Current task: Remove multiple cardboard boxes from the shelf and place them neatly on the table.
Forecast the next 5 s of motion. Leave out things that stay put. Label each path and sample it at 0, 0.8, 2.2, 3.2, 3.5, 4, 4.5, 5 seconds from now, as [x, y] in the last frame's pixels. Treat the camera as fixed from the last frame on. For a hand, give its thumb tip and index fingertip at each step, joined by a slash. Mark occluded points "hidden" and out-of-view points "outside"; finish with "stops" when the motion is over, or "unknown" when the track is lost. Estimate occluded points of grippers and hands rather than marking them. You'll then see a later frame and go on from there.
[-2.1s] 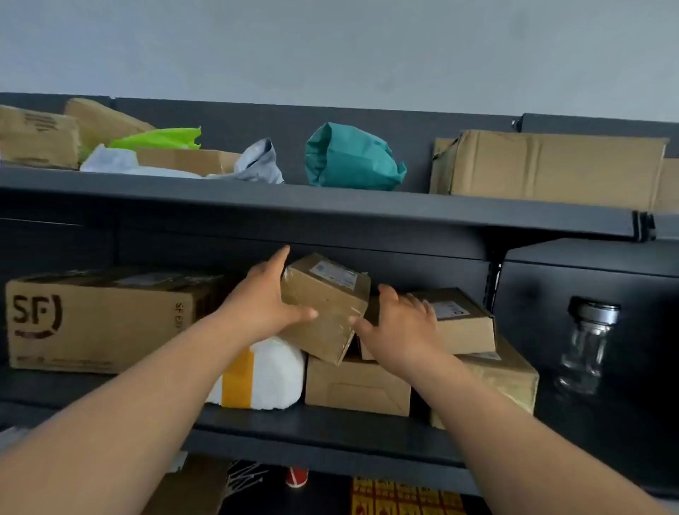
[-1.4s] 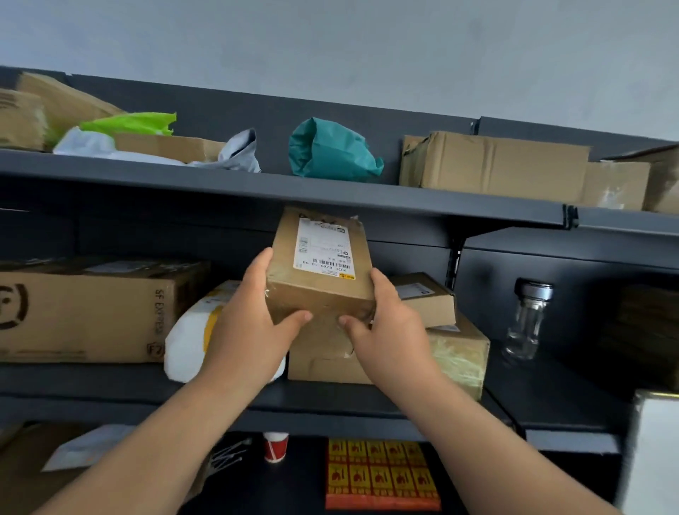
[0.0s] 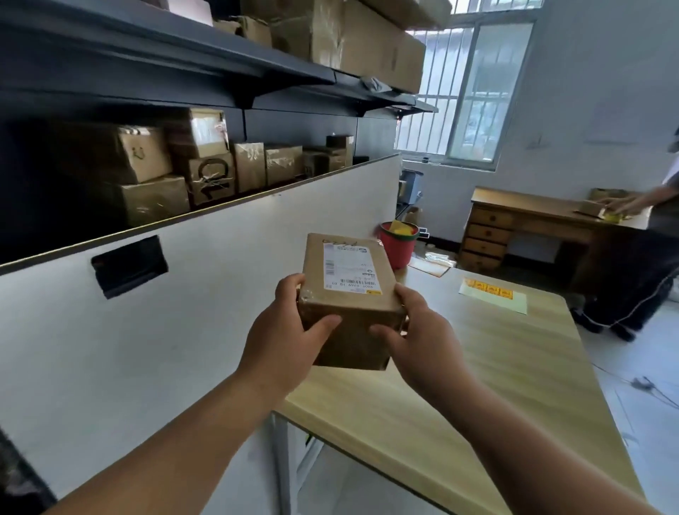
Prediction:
small taped cardboard box with white label: [348, 297] [389, 278] stops
left hand: [339, 313]/[312, 271] [384, 288]/[375, 274] [332, 282]/[316, 257] unknown
right hand: [373, 326]/[394, 277] [402, 293]/[407, 275] [349, 279]/[348, 257] unknown

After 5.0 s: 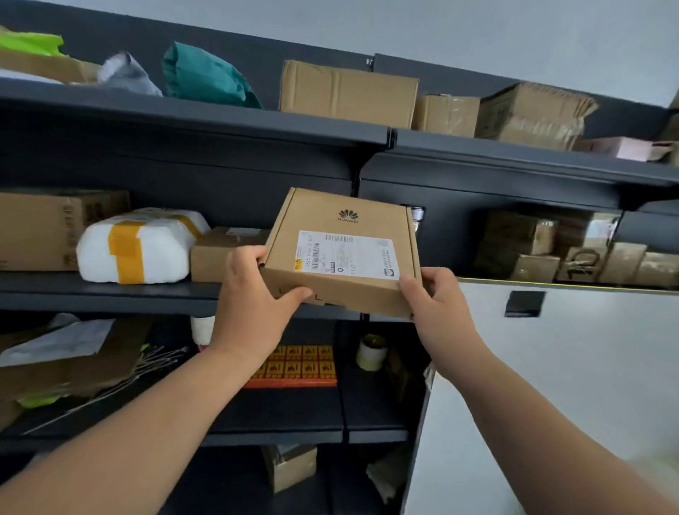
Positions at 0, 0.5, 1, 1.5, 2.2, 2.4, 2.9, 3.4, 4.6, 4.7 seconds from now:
flat Huawei cardboard box: [343, 252] [554, 336] outside outside outside outside stops
left hand: [310, 287]/[269, 244] [524, 366]/[497, 310] outside/[675, 406] outside outside/[671, 444] outside/[659, 428] [640, 434]/[617, 388] [510, 419]/[487, 347] [327, 263]/[287, 231] [325, 262]/[284, 232]
right hand: [404, 270]/[412, 266] [665, 390]/[673, 379] outside outside outside outside outside [566, 432]/[563, 380] [353, 264]/[363, 247] [347, 261]/[356, 246]

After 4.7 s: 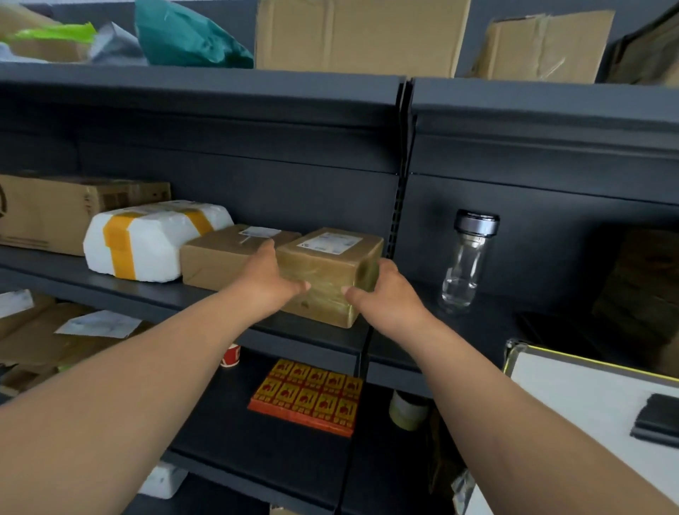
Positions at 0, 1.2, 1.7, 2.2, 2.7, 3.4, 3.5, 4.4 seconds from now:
cardboard box wrapped in yellowish tape: [330, 274] [331, 400] hidden outside outside outside stops
left hand: [313, 283]/[272, 236] outside/[201, 414] unknown
right hand: [342, 285]/[371, 264] outside/[434, 431] unknown

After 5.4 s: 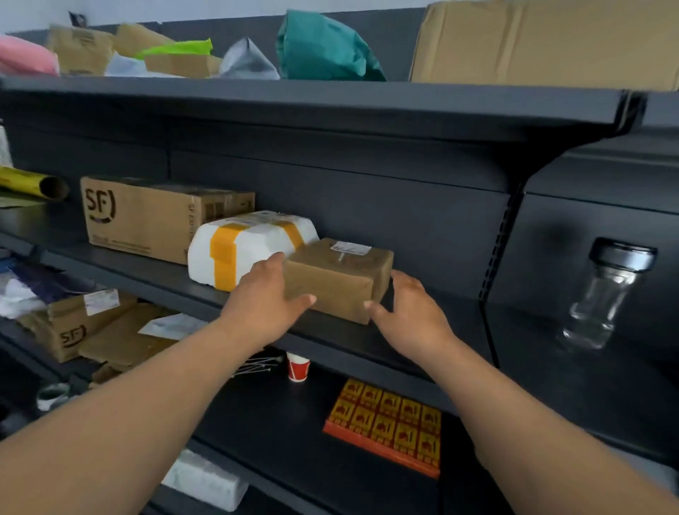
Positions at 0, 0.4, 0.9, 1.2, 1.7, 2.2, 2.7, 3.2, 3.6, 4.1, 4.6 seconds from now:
cardboard box with headset drawing: [338, 277] [348, 276] [373, 275] [386, 286] outside hidden hidden outside outside outside outside
left hand: [317, 292]/[283, 248] [333, 278]/[297, 244] [366, 268]/[343, 257] [356, 265]/[341, 265] outside/[344, 461] unknown
right hand: [365, 298]/[389, 269] [363, 287]/[384, 264] [391, 284]/[407, 273] [410, 306]/[431, 286] outside unknown

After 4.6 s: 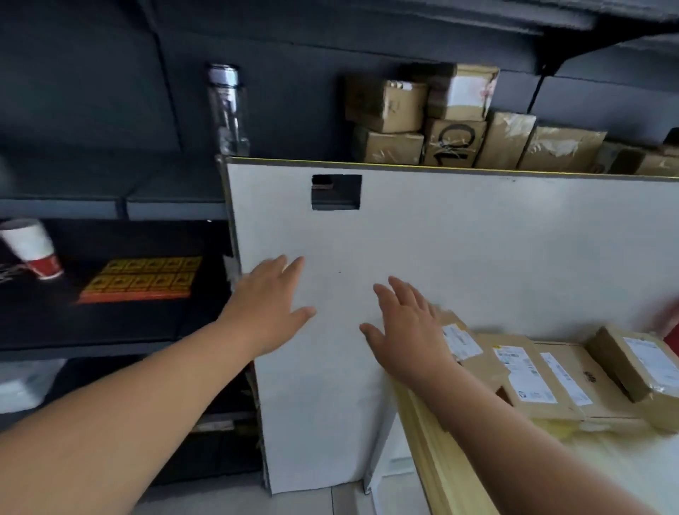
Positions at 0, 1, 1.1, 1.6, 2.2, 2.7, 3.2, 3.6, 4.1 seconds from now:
white foam box with orange tape: outside outside outside outside outside outside outside [271, 249] [501, 331]
left hand: [319, 300]/[300, 246] outside outside outside outside outside outside [175, 313]/[170, 223] [458, 351]/[442, 284]
right hand: [362, 317]/[377, 276] outside outside outside outside outside outside [221, 352]/[340, 295] [482, 389]/[571, 371]

